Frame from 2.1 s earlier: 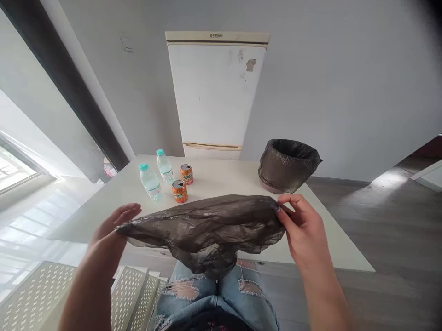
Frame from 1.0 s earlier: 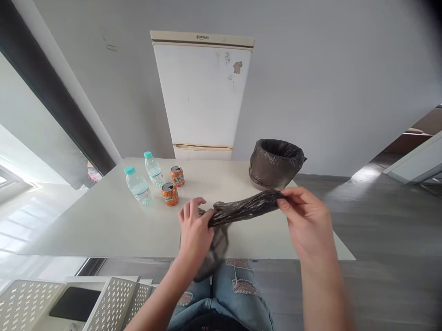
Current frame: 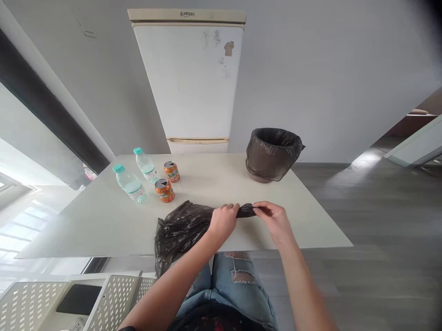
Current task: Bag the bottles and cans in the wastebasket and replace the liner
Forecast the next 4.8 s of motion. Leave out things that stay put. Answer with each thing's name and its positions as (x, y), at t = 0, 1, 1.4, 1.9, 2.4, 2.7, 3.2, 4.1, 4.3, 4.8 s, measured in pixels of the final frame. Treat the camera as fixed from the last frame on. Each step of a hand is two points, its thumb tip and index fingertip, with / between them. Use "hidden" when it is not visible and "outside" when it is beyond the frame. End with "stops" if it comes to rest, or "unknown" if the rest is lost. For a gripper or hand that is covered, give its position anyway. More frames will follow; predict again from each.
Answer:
spare black trash bag: (200, 223) (241, 211) (227, 214) (221, 212) (221, 214) (219, 214) (227, 213) (231, 213) (227, 213) (208, 216)
left hand: (232, 215)/(235, 213) (201, 219)/(206, 215) (192, 219)/(197, 216) (189, 218)/(187, 208) (263, 212)/(258, 198) (248, 212)/(244, 199) (200, 217)/(200, 203) (195, 217)/(195, 212) (195, 218)/(195, 212) (184, 213)/(188, 205)
right hand: (254, 208)/(253, 207) (219, 226)/(214, 208) (251, 213)/(248, 200) (258, 210)/(254, 199) (261, 212)/(254, 199) (259, 210)/(254, 199) (259, 210)/(254, 199) (267, 197)/(262, 194) (246, 197)/(245, 191) (188, 231)/(190, 210)

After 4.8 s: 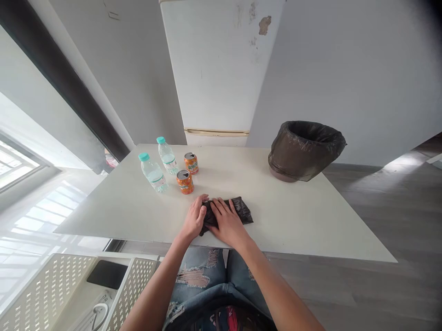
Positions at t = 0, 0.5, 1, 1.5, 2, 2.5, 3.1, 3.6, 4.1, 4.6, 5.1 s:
spare black trash bag: (229, 211) (222, 214) (230, 211) (228, 231) (226, 223) (224, 222) (220, 222) (223, 220) (216, 220) (240, 210) (330, 217)
left hand: (205, 205)/(208, 198) (210, 210)/(215, 203) (225, 226)/(223, 216) (208, 244)/(218, 241) (212, 219)/(216, 211) (219, 229)/(220, 216) (210, 231)/(208, 213) (235, 237)/(223, 211) (208, 234)/(198, 210) (187, 214)/(190, 212) (188, 214)/(189, 212)
right hand: (208, 224)/(210, 203) (223, 219)/(221, 203) (244, 210)/(241, 205) (251, 249)/(242, 241) (242, 209)/(240, 212) (223, 234)/(218, 212) (233, 222)/(226, 206) (233, 222)/(227, 205) (232, 222)/(226, 205) (247, 225)/(239, 213) (329, 230)/(323, 218)

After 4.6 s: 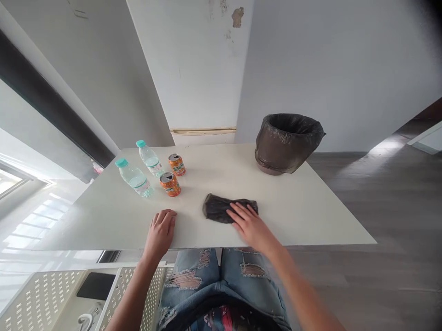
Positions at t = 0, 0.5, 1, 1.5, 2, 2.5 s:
spare black trash bag: (227, 209) (314, 207) (318, 209) (324, 211) (325, 209) (306, 204)
right hand: (234, 223)/(226, 211) (313, 220)/(309, 208) (294, 216)/(289, 202) (296, 210)/(296, 201) (299, 206)/(298, 199) (288, 147)/(299, 129)

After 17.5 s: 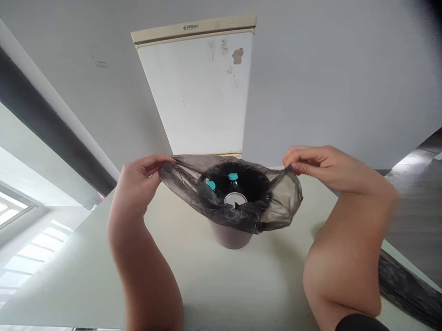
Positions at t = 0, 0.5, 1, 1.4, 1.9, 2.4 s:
black wastebasket liner: (235, 198) (233, 183) (234, 184) (234, 183) (233, 184) (239, 187)
left hand: (169, 171)/(175, 162) (150, 166)/(143, 166) (124, 146)/(163, 155) (185, 194)/(197, 171) (172, 162)/(190, 168) (227, 165)/(233, 171)
right hand: (288, 167)/(287, 173) (295, 141)/(306, 141) (312, 150)/(293, 136) (293, 185)/(262, 150) (289, 155)/(280, 161) (242, 155)/(246, 164)

